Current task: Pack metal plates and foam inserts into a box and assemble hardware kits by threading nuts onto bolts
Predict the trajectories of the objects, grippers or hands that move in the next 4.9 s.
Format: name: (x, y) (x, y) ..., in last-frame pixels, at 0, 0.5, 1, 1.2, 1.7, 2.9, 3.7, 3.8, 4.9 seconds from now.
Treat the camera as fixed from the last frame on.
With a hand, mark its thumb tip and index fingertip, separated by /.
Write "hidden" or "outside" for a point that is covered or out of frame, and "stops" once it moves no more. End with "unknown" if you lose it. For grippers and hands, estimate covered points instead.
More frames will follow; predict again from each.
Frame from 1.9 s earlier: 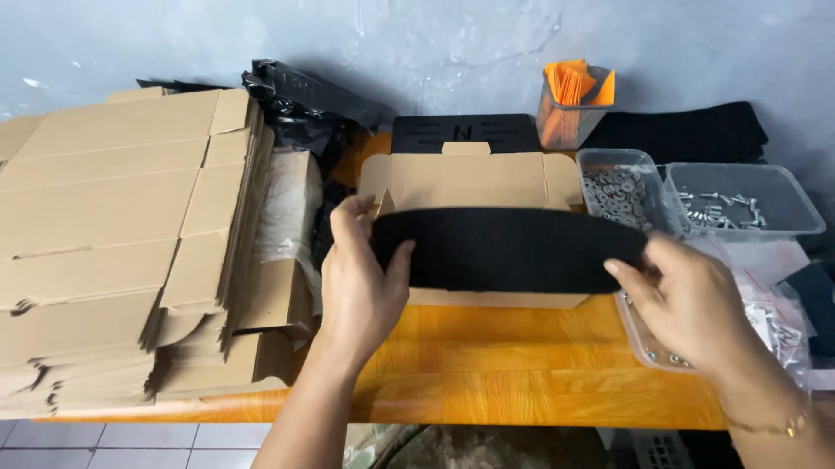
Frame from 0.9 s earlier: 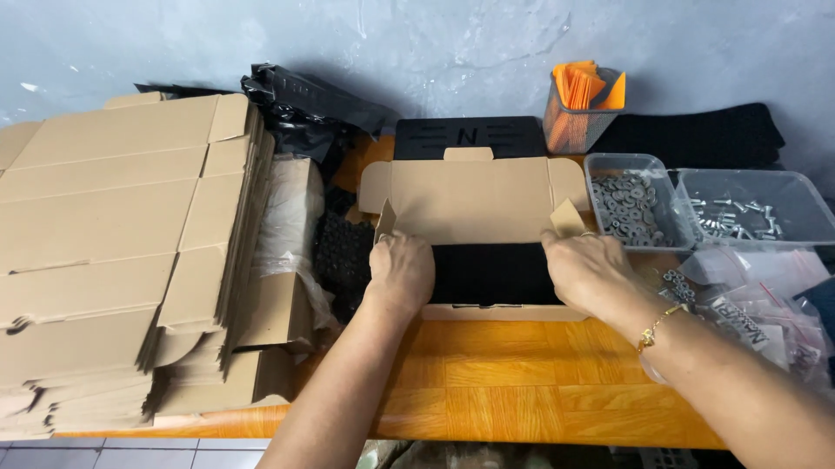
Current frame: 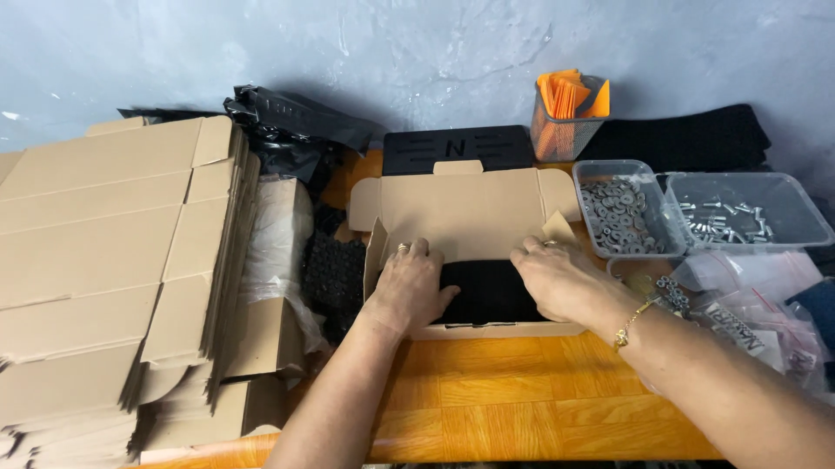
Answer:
left hand: (452, 291)/(438, 267) (437, 285)/(446, 257) (424, 288)/(444, 281) (430, 290)/(444, 282) (443, 307)/(446, 279) (442, 302)/(452, 261) (470, 221)/(473, 223) (461, 221)/(465, 224) (478, 232)/(494, 237)
right hand: (548, 289)/(521, 271) (556, 293)/(525, 274) (548, 288)/(532, 284) (543, 283)/(530, 279) (520, 305)/(527, 300) (526, 315)/(529, 304) (688, 224)/(691, 203) (696, 222)/(700, 224) (563, 230)/(556, 220)

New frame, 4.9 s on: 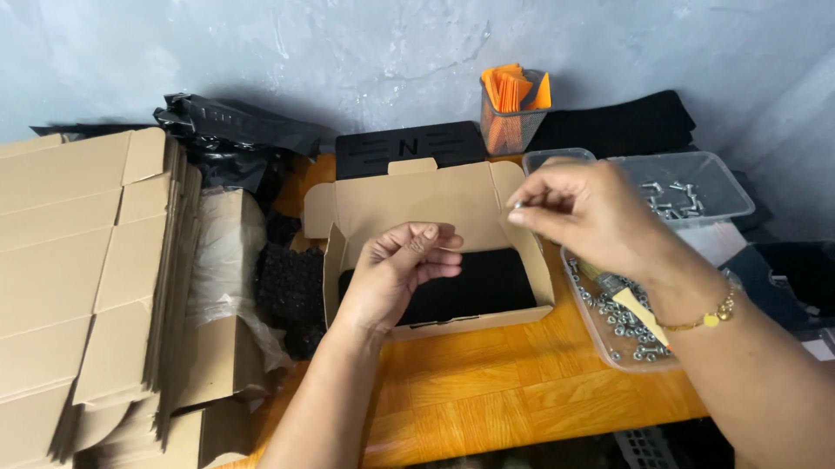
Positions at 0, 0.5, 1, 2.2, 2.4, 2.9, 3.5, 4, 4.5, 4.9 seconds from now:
small silver bolt: (517, 206) (467, 246) (450, 233) (443, 229) (443, 228) (454, 236) (466, 242) (467, 248) (473, 251) (470, 264)
flat metal washer: hidden hidden hidden hidden hidden (556, 191) (471, 237) (467, 244) (468, 248) (468, 259)
left hand: (435, 230)/(452, 234) (459, 252)/(470, 252) (440, 238)/(449, 240) (435, 231)/(440, 238) (434, 231)/(439, 237) (444, 244)/(450, 245) (459, 251)/(460, 252) (466, 254)/(465, 252) (464, 246)/(474, 252) (463, 255)/(479, 263)
right hand: (517, 222)/(509, 213) (462, 258)/(456, 250) (555, 200)/(550, 184) (575, 212)/(576, 210) (579, 205)/(573, 201) (562, 196)/(556, 195) (476, 238)/(470, 233) (478, 244)/(469, 237) (471, 257)/(475, 244) (471, 257)/(472, 251)

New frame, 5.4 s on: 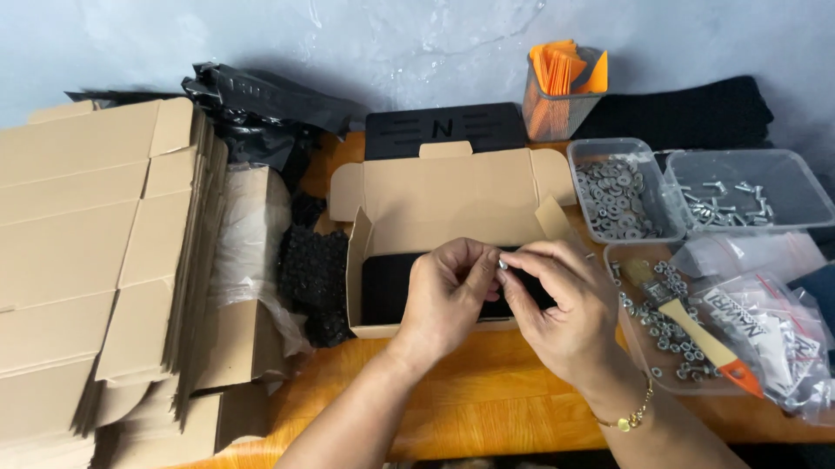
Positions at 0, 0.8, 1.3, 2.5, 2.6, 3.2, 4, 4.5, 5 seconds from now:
small silver bolt: (502, 264) (484, 248) (482, 248) (487, 252) (487, 252) (486, 250) (479, 250) (482, 251) (484, 258)
flat metal washer: (501, 262) (485, 247) (482, 247) (487, 251) (487, 252) (485, 249) (477, 249) (480, 251) (483, 257)
small silver hex nut: hidden hidden hidden hidden hidden (498, 273) (479, 257) (484, 257) (487, 265)
left hand: (495, 253)/(503, 266) (475, 243)/(484, 253) (473, 244)/(481, 253) (481, 249)/(486, 257) (481, 250)/(487, 258) (479, 247)/(487, 253) (474, 253)/(483, 252) (476, 255)/(484, 257) (476, 256)/(481, 262)
right hand: (503, 266)/(502, 253) (675, 315)/(660, 293) (640, 321)/(632, 315) (655, 313)/(648, 318) (646, 308)/(644, 307) (501, 275)/(495, 268) (489, 259)/(479, 253) (488, 261)/(490, 255) (483, 271)/(486, 261)

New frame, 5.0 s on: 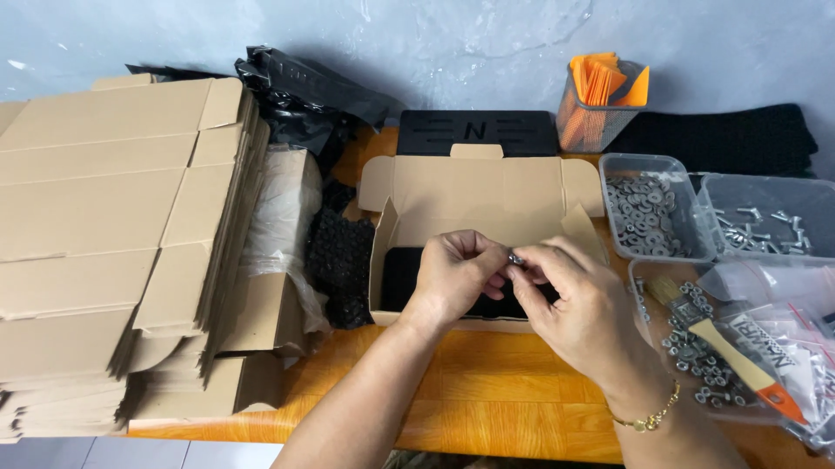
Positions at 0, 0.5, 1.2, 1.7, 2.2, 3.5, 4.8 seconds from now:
right hand: (512, 265)/(516, 255) (516, 265)/(521, 257) (518, 263)/(512, 260) (518, 265)/(509, 269) (507, 282)/(528, 262) (522, 262)/(521, 248) (521, 260)/(519, 246)

